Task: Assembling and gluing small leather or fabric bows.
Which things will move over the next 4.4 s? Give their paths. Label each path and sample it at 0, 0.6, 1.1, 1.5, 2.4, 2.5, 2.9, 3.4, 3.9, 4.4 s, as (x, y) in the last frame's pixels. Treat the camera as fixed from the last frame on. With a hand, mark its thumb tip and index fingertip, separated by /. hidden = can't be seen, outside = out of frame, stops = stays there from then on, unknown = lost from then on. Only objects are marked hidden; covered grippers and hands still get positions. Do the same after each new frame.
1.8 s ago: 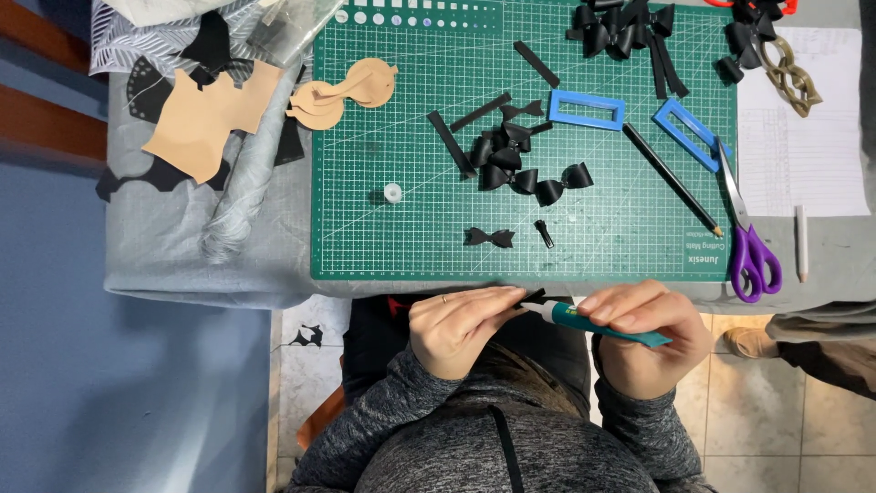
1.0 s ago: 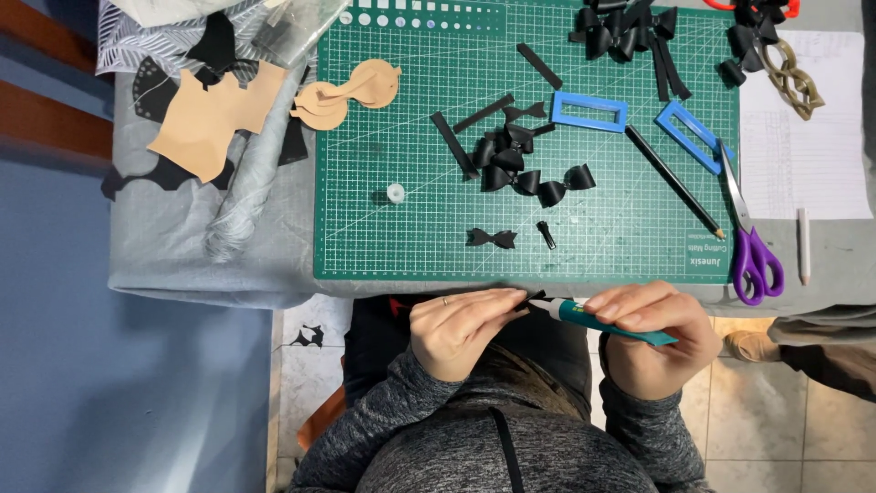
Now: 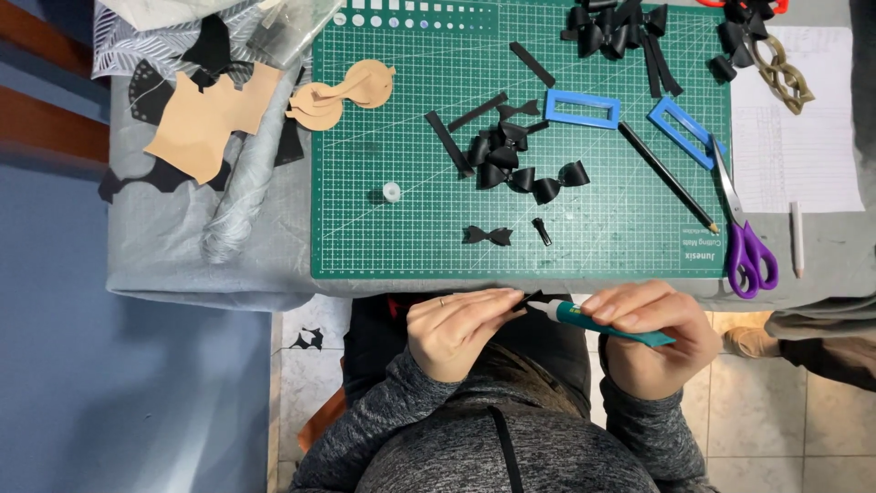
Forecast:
teal glue tube: (601, 322) (612, 316) (661, 220) (647, 198) stops
black metal hair clip: (528, 300) (528, 299) (520, 299) (521, 296) (531, 292) (531, 295) (566, 270) (500, 233) stops
left hand: (517, 308)/(514, 295) (517, 309)/(515, 296) (512, 308)/(505, 292) (515, 307)/(507, 286) (512, 295)/(517, 280) (512, 295)/(521, 280) (474, 282)/(480, 270) (489, 245)/(481, 216) (489, 240)/(483, 212) (486, 237)/(483, 214)
right hand: (615, 325)/(627, 321) (632, 321)/(639, 317) (682, 196)/(683, 179) (602, 232)/(616, 225) (516, 294)/(529, 283) (516, 295)/(529, 285) (550, 272)/(565, 263) (528, 231)/(525, 224) (520, 230)/(521, 222) (519, 231)/(520, 221)

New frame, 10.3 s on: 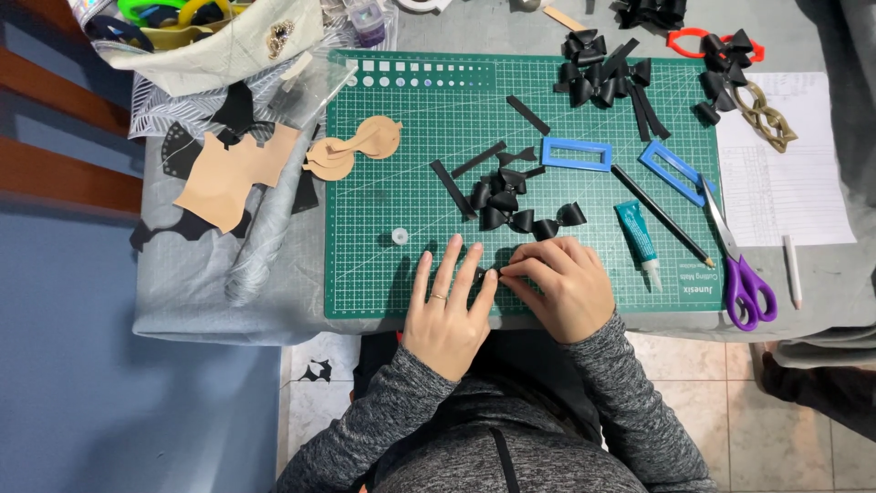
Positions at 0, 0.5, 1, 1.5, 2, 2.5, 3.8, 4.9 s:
right hand: (508, 272)/(511, 270) (507, 273)/(510, 270) (507, 271)/(511, 270) (506, 271)/(510, 270) (534, 269)/(527, 262) (522, 312)/(513, 275) (524, 311)/(510, 279) (516, 260)/(515, 257)

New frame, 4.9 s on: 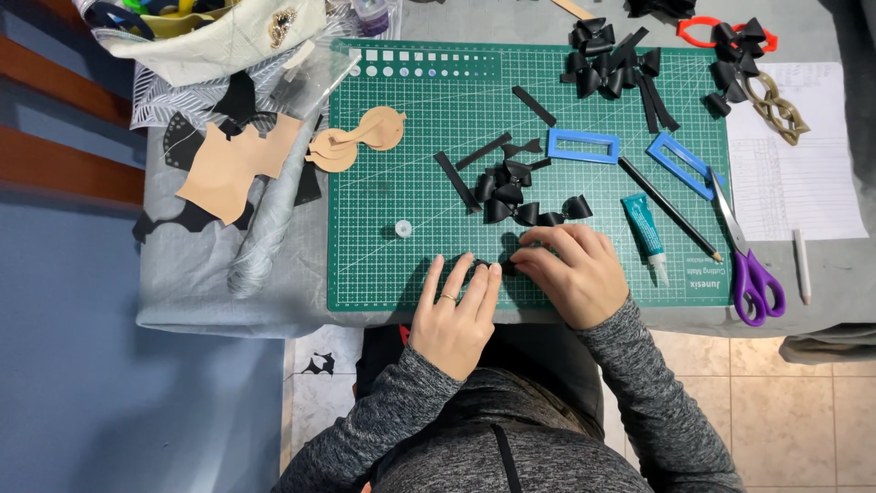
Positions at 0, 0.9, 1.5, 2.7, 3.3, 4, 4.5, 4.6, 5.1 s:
black leather strip: (483, 151) (483, 151) (483, 151) (483, 151) (467, 154) (602, 258) (583, 263) (578, 263) (564, 273)
right hand: (518, 255)/(517, 251) (522, 277)/(518, 271) (518, 281)/(517, 279) (531, 205)/(536, 190) (473, 155)/(476, 146) (601, 242)/(621, 229) (582, 252)/(599, 247) (577, 255)/(593, 248) (564, 259)/(571, 258)

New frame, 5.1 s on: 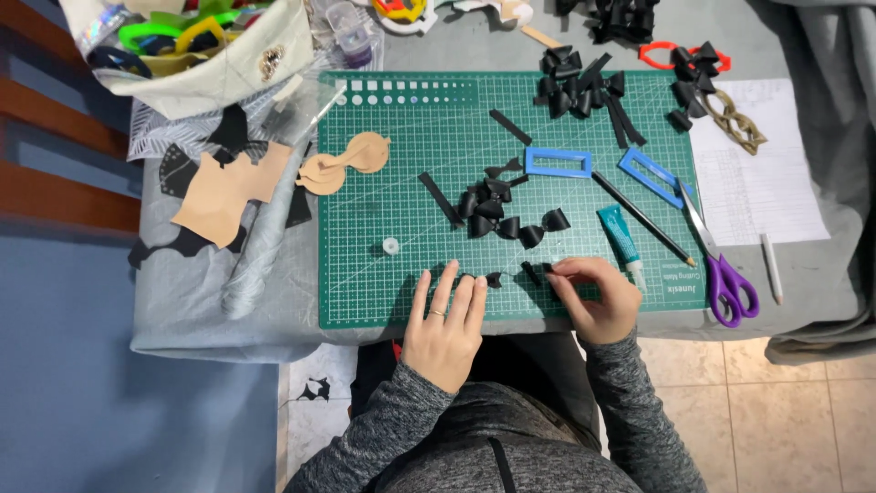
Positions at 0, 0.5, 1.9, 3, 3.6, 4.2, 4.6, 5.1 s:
flat black bow-shaped cutout: (486, 281) (488, 280) (490, 280) (492, 281) (490, 278) (487, 277) (451, 281) (440, 283)
black leather strip: (552, 283) (555, 284) hidden hidden hidden (585, 256) stops
left hand: (470, 311)/(484, 274) (473, 311)/(485, 277) (471, 314)/(486, 276) (476, 313)/(487, 276) (480, 300)/(485, 271) (483, 278)/(483, 266) (446, 284)/(446, 275) (440, 297)/(433, 279)
right hand: (552, 270)/(558, 269) (554, 272)/(559, 270) (527, 296)/(523, 299) (513, 302)/(514, 299) (514, 298)/(513, 299) (591, 249)/(597, 236) (580, 198)/(580, 192) (536, 163)/(538, 156)

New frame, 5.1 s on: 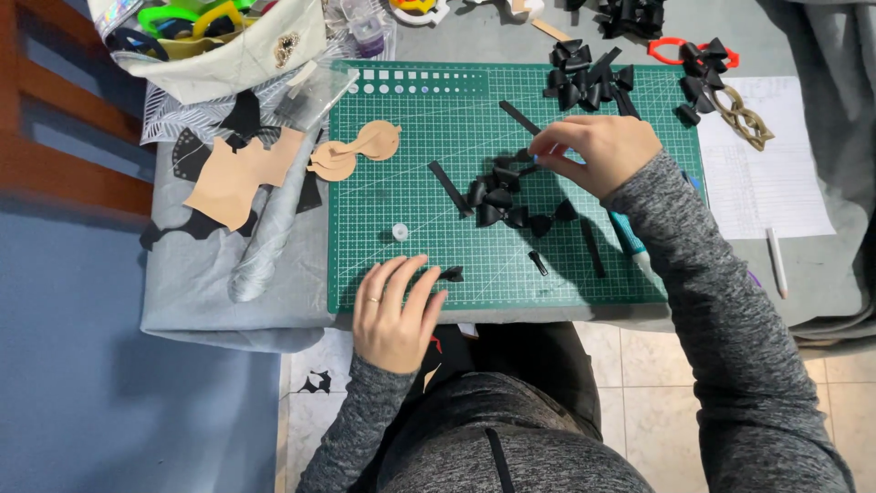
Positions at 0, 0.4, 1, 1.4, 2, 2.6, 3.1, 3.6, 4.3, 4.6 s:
teal glue tube: (628, 240) (628, 240) (628, 240) (628, 240) (628, 240) (628, 240) (628, 240) (628, 240) (616, 220) (645, 221)
black leather bow: (490, 183) (490, 183) (485, 159) (468, 144) stops
small black leather bow: hidden hidden hidden (501, 184) (527, 230) (499, 275) (497, 270) stops
flat black bow-shaped cutout: (512, 159) (512, 159) (512, 159) (512, 159) (512, 159) (512, 159) (505, 155) (521, 198) (550, 278) (539, 281)
left hand: (446, 287)/(440, 270) (482, 359)/(480, 359) (482, 371)/(476, 363) (473, 372)/(470, 365) (486, 292)/(475, 270) (496, 274)/(493, 262) (484, 276)/(488, 262) (481, 274)/(485, 264) (539, 310)/(541, 289) (526, 305)/(528, 296)
right hand: (543, 157)/(544, 151) (537, 195)/(531, 179) (495, 146)/(483, 137) (511, 178)/(508, 169) (529, 239)/(526, 214) (533, 156)/(537, 143) (524, 153)/(518, 142) (573, 188)/(577, 184) (608, 238)/(624, 221) (626, 247)/(651, 223)

